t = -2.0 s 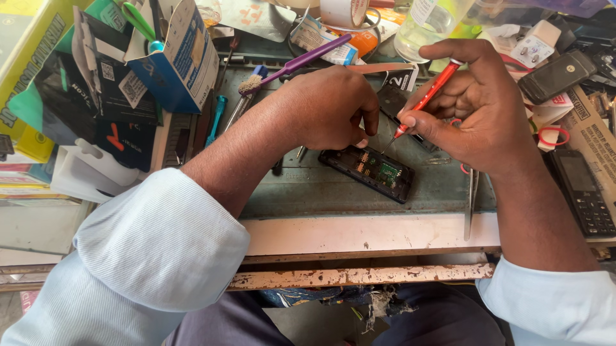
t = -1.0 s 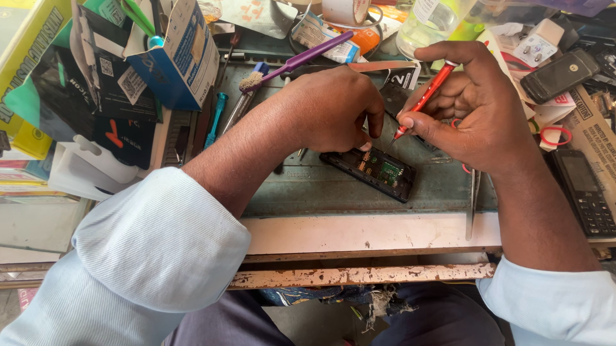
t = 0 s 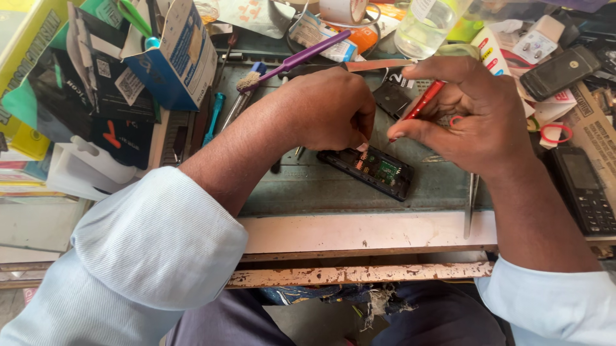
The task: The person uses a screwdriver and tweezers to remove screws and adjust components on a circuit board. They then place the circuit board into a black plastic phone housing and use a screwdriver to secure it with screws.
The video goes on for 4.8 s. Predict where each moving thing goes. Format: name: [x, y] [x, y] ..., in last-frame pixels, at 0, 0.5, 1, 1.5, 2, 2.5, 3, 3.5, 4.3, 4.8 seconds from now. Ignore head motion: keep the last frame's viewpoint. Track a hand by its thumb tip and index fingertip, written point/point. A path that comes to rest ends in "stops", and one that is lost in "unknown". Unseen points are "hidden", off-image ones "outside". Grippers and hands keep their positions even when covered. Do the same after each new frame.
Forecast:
red precision screwdriver: [421, 105] [418, 108] [416, 107] [436, 89] [412, 109] [411, 111] [428, 99] [428, 96] [463, 60] [452, 62]
left hand: [359, 148]/[357, 142] [340, 114]/[343, 117] [341, 113]/[342, 116] [349, 119]/[354, 119] [359, 109]/[365, 111] [357, 110]/[360, 112] [382, 109]/[380, 104] [380, 105]/[368, 98] [373, 102]/[377, 98] [372, 102]/[378, 105]
right hand: [396, 130]/[406, 65] [402, 124]/[413, 75] [403, 127]/[413, 71] [418, 99]/[421, 46] [385, 134]/[391, 118] [386, 128]/[390, 119] [392, 115]/[403, 105] [402, 97]/[404, 96] [436, 67]/[476, 26] [432, 75]/[483, 26]

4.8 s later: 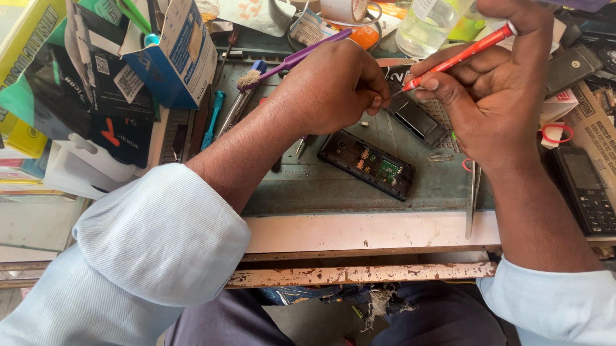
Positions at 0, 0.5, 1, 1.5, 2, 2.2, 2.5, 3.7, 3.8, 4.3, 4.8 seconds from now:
red precision screwdriver: [454, 61] [455, 62] [462, 61] [465, 64] [465, 67] [449, 92] [420, 125] [403, 142] [407, 139] stops
left hand: [373, 101]/[379, 105] [370, 98]/[382, 105] [375, 96]/[385, 103] [382, 101]/[392, 106] [391, 102]/[395, 105] [371, 128]/[367, 119] [359, 156]/[356, 131] [355, 158]/[356, 135] stops
right hand: [434, 74]/[486, 24] [437, 72]/[488, 25] [436, 73]/[495, 29] [439, 81]/[497, 33] [440, 82]/[500, 31] [425, 104]/[470, 45] [404, 142]/[420, 77] [405, 161]/[400, 99] [397, 156]/[396, 95] [400, 163]/[398, 99] [393, 162]/[392, 103]

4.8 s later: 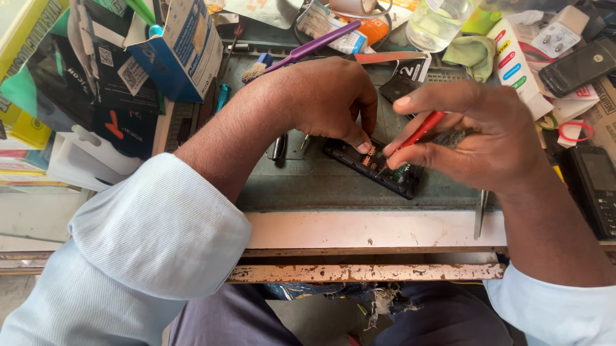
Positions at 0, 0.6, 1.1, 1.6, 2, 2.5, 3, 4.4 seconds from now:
red precision screwdriver: [418, 135] [416, 138] [413, 135] [450, 89] [443, 78] [438, 99] [437, 102] [432, 100]
left hand: [362, 155]/[362, 134] [362, 155]/[362, 134] [364, 154]/[362, 133] [367, 136]/[359, 122] [364, 117]/[368, 114] [381, 106]/[376, 102] [385, 104]/[376, 99] [390, 105]/[377, 98]
right hand: [400, 158]/[400, 97] [402, 164]/[399, 105] [404, 161]/[402, 96] [418, 112]/[450, 42] [420, 90]/[458, 30] [402, 113]/[408, 95] [406, 117]/[413, 108] [405, 114]/[415, 103]

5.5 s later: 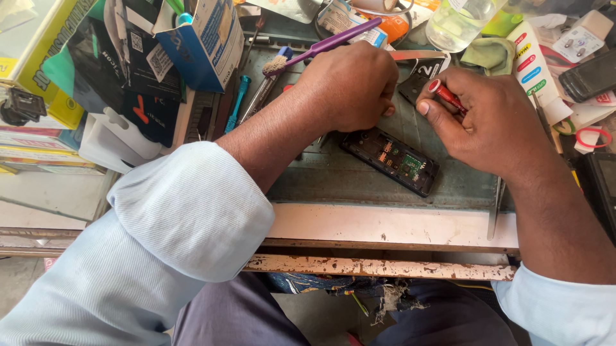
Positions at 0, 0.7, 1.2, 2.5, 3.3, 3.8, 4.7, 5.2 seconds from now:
red precision screwdriver: [451, 99] [450, 103] [462, 83] [509, 66] [524, 55] [457, 86] [454, 92] [455, 94]
left hand: [389, 110]/[379, 99] [406, 99]/[397, 90] [409, 97]/[397, 97] [424, 76]/[449, 71] [419, 56]/[437, 62] [386, 81]/[398, 78] [395, 106]/[396, 92] [391, 119]/[391, 114]
right hand: [422, 106]/[436, 101] [424, 123]/[428, 110] [451, 92]/[452, 103] [531, 63]/[513, 66] [517, 56]/[517, 60] [446, 87]/[451, 84] [443, 95]/[448, 89] [443, 95]/[447, 92]

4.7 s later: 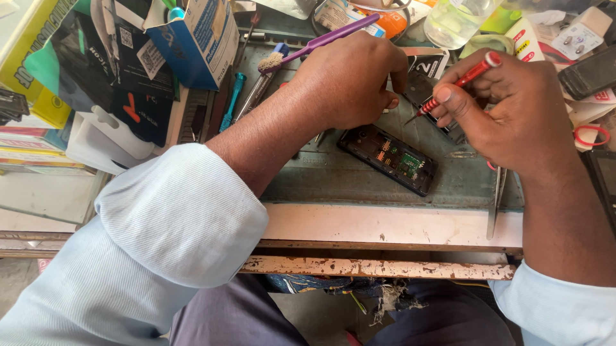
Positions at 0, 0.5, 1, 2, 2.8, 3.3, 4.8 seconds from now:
red precision screwdriver: [452, 89] [453, 91] [460, 86] [450, 85] [446, 91] [447, 93] [495, 65]
left hand: [393, 103]/[393, 89] [388, 117]/[388, 112] [397, 120]/[399, 114] [382, 83]/[393, 75] [386, 100]/[396, 95] [381, 105]/[394, 97] [407, 82]/[402, 88]
right hand: [441, 92]/[446, 87] [441, 92]/[444, 89] [447, 87]/[453, 87] [443, 87]/[444, 82] [438, 95]/[437, 89] [436, 97]/[436, 90] [486, 68]/[492, 62]

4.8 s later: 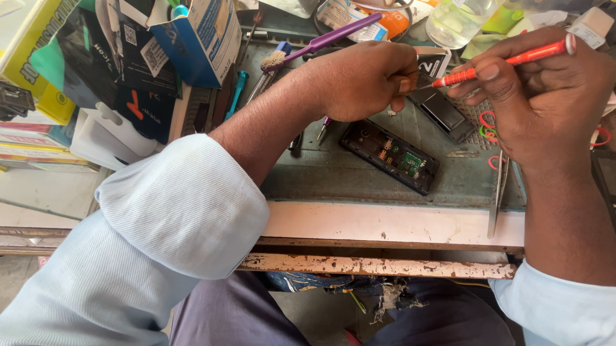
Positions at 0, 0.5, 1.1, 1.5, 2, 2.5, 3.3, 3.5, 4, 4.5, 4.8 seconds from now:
red precision screwdriver: [496, 65] [504, 66] [498, 70] [500, 68] [496, 68] [500, 68] [483, 104] [478, 106] stops
left hand: [408, 81]/[403, 88] [412, 75]/[408, 85] [413, 76]/[408, 86] [412, 78]/[409, 89] [410, 82]/[410, 89] [410, 79]/[406, 82] [362, 177]/[376, 128] stops
right hand: [487, 67]/[493, 62] [488, 70]/[497, 64] [487, 75]/[498, 69] [486, 73]/[498, 66] [487, 73]/[495, 68] [491, 71]/[499, 66] [465, 108]/[475, 97] [461, 112]/[471, 100] [456, 122]/[474, 72] [458, 117]/[472, 71] [464, 127]/[467, 67]

